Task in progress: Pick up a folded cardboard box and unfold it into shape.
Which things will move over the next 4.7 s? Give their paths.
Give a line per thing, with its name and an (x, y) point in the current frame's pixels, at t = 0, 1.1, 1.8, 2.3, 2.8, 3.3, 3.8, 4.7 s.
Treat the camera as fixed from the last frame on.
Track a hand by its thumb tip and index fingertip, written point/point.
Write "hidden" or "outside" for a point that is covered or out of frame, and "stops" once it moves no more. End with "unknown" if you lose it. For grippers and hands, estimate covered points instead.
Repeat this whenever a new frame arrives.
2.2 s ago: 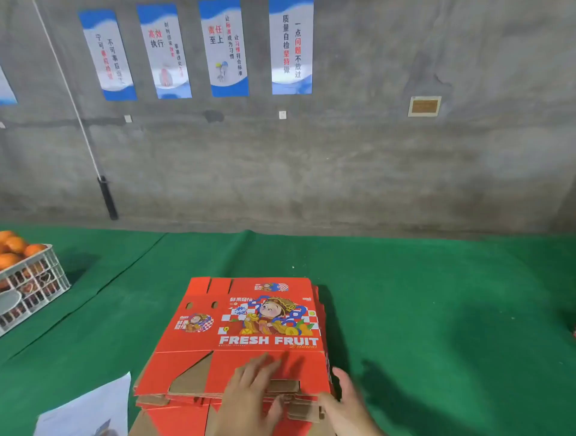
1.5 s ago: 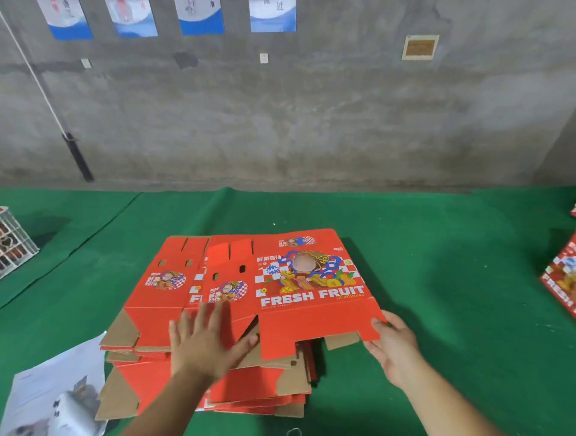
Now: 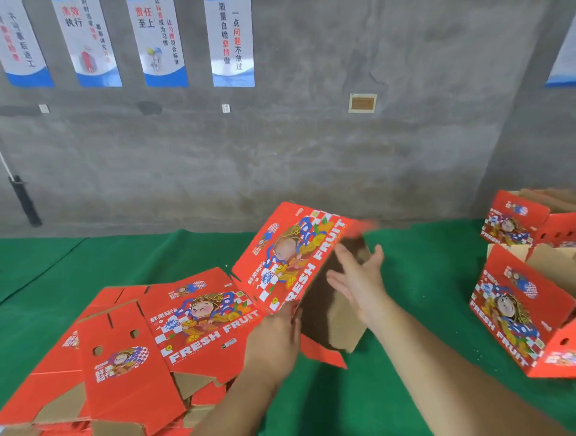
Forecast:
red Fresh Fruit cardboard box: (301, 279) (321, 373) (326, 376) (316, 357) (322, 364) (334, 383) (336, 387) (338, 405)
left hand: (298, 307)/(294, 305) (273, 409)/(235, 356) (266, 402)/(276, 390) (274, 369)/(261, 330) (269, 359)/(261, 351) (288, 354)/(258, 301) (301, 378)/(301, 356) (319, 375)/(299, 364)
right hand: (333, 245)/(365, 243) (360, 332)/(332, 333) (334, 372)/(351, 325) (368, 364)/(356, 323) (373, 335)/(374, 353) (381, 378)/(393, 329) (338, 366)/(343, 320) (349, 363)/(371, 327)

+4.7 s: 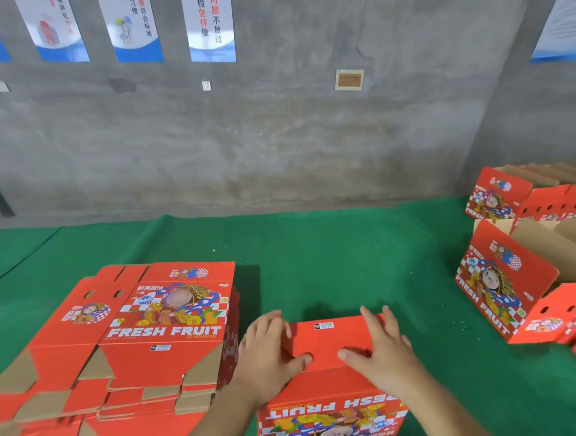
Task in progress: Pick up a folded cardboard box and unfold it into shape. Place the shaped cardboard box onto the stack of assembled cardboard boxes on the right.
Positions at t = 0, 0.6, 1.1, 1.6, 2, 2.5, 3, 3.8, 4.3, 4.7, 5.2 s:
red Fresh Fruit cardboard box: (331, 382) (341, 319) (338, 293) (328, 346) (335, 350) (325, 334) (319, 352) (320, 354) (354, 347) (471, 281) (494, 295)
left hand: (312, 355)/(291, 345) (265, 295)/(258, 290) (269, 333)/(256, 299) (292, 346)/(269, 321) (300, 360)/(301, 359) (277, 354)/(288, 349) (273, 369)/(272, 366) (279, 361)/(273, 362) (309, 344)/(306, 328) (313, 342)/(310, 328) (278, 338)/(271, 319)
right hand: (342, 341)/(363, 305) (396, 279)/(411, 288) (362, 325)/(378, 301) (354, 345)/(402, 298) (341, 357)/(344, 352) (384, 366)/(385, 302) (388, 397)/(381, 339) (393, 397)/(385, 364) (415, 360)/(418, 382) (475, 315)/(494, 322) (366, 322)/(383, 293)

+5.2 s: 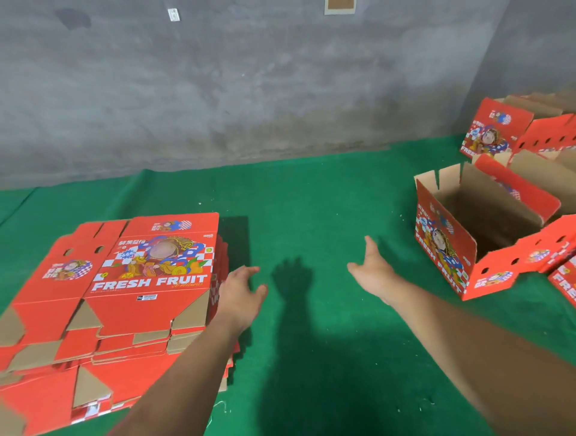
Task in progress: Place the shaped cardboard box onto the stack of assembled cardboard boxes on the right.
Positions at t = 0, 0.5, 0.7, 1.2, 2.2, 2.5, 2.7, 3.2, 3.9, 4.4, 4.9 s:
red Fresh Fruit cardboard box: (115, 277) (125, 275) (185, 254) (327, 241) (335, 314) (333, 316) (325, 328) (297, 306) (310, 341) (311, 351) (308, 333)
left hand: (263, 283)/(256, 266) (204, 308)/(220, 280) (253, 305)/(279, 271) (222, 267)/(197, 254) (239, 344)/(231, 345) (243, 342)/(236, 364) (244, 327)/(217, 351) (187, 285)/(204, 286) (184, 288)/(188, 277) (249, 298)/(227, 271) (235, 297)/(209, 273)
right hand: (351, 263)/(370, 234) (279, 281)/(291, 264) (272, 259)/(267, 271) (392, 258)/(385, 267) (425, 259)/(409, 264) (424, 256)/(396, 258) (410, 261)/(387, 261) (381, 303)/(376, 275) (393, 295)/(378, 276) (397, 273)/(400, 266) (322, 294)/(330, 272)

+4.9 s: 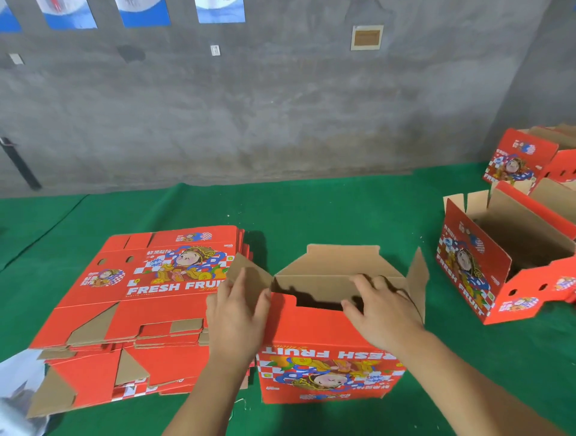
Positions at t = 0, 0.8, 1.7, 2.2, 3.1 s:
red Fresh Fruit cardboard box: (331, 328) (326, 322) (332, 335) (332, 278) (351, 288)
left hand: (266, 293)/(244, 271) (302, 292)/(295, 268) (272, 277)/(273, 277) (285, 329)/(278, 300) (303, 295)/(286, 270)
right hand: (343, 297)/(351, 279) (379, 316)/(400, 273) (362, 276)/(373, 269) (399, 308)/(410, 281) (393, 323)/(386, 304)

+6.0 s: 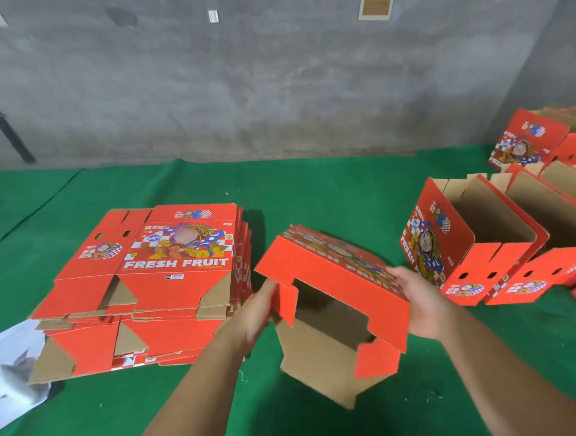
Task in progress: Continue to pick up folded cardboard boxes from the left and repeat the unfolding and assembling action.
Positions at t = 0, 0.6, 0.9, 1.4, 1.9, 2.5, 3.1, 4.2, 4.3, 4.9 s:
red Fresh Fruit cardboard box: (333, 310) (330, 303) (318, 312) (311, 307) (336, 287) (323, 266) (354, 273) (371, 275) (363, 276) (357, 263)
left hand: (276, 271)/(293, 293) (271, 271)/(264, 263) (285, 291)/(257, 254) (285, 260)/(252, 246) (277, 274)/(286, 278) (339, 288)/(322, 273) (282, 234)/(282, 235) (307, 257)/(304, 249) (307, 263)/(306, 257) (327, 267)/(303, 248)
right hand: (381, 271)/(372, 275) (383, 248)/(383, 244) (378, 255)/(385, 237) (292, 269)/(359, 240) (382, 247)/(366, 219) (365, 280)/(405, 248) (405, 274)/(406, 242) (460, 239)/(443, 230) (417, 244)/(401, 244) (367, 236)/(374, 205)

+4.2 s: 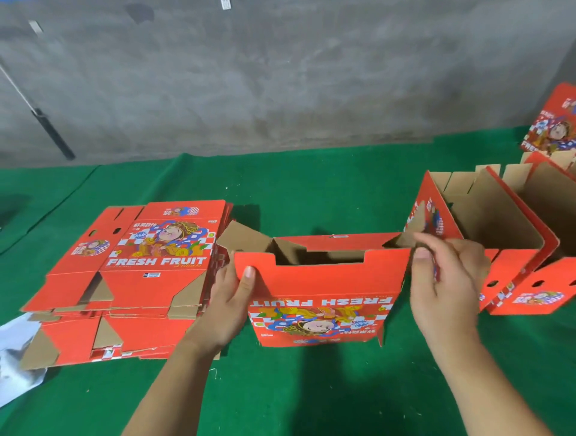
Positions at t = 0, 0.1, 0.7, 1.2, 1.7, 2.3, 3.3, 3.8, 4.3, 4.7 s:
red Fresh Fruit cardboard box: (320, 288) (315, 288) (316, 270) (325, 282) (324, 284) (328, 311) (354, 252) (355, 249) (362, 254) (403, 270)
left hand: (250, 267)/(258, 255) (253, 272)/(261, 263) (281, 275)/(263, 253) (281, 282)/(277, 260) (293, 258)/(273, 220) (305, 283)/(277, 240) (265, 263)/(256, 254) (324, 291)/(326, 279) (328, 261)/(319, 268) (354, 274)/(366, 280)
right hand: (423, 250)/(409, 239) (369, 256)/(358, 254) (323, 243)/(341, 207) (351, 258)/(350, 227) (366, 296)/(363, 268) (341, 300)/(365, 263) (368, 289)/(423, 268) (336, 302)/(363, 249) (355, 280)/(365, 282) (366, 326)/(375, 308)

